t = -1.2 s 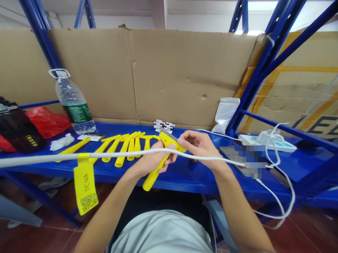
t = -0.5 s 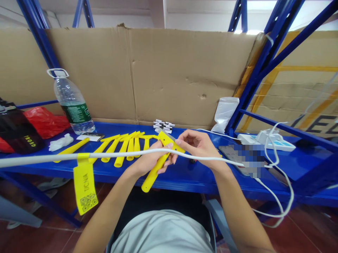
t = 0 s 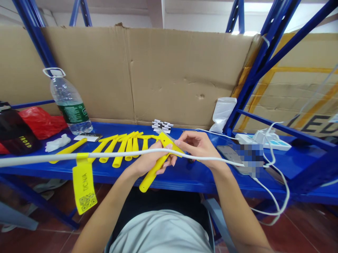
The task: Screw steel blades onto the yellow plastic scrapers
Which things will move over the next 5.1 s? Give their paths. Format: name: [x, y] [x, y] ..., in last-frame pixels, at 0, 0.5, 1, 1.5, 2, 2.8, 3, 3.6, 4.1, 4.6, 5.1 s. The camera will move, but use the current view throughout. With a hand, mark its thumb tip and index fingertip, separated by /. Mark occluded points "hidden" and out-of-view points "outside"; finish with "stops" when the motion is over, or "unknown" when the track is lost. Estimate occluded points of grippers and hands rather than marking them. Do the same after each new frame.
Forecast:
yellow plastic scraper with steel blade: [161, 160] [160, 160] [160, 159] [160, 158] [161, 155] [152, 155] [153, 156] [151, 155] [152, 155] [152, 155] [153, 158]
left hand: [176, 145]/[173, 155] [174, 145]/[174, 148] [173, 145]/[174, 147] [173, 143]/[174, 147] [179, 143]/[173, 149] [169, 140]/[164, 144] [171, 141]/[165, 145] [170, 141]/[165, 148] [169, 139]/[165, 148] [170, 140]/[164, 147] [169, 140]/[164, 143]
right hand: [173, 143]/[179, 147] [173, 143]/[179, 148] [173, 143]/[179, 149] [173, 143]/[177, 149] [173, 141]/[176, 145] [175, 148]/[177, 145] [177, 150]/[178, 147] unknown

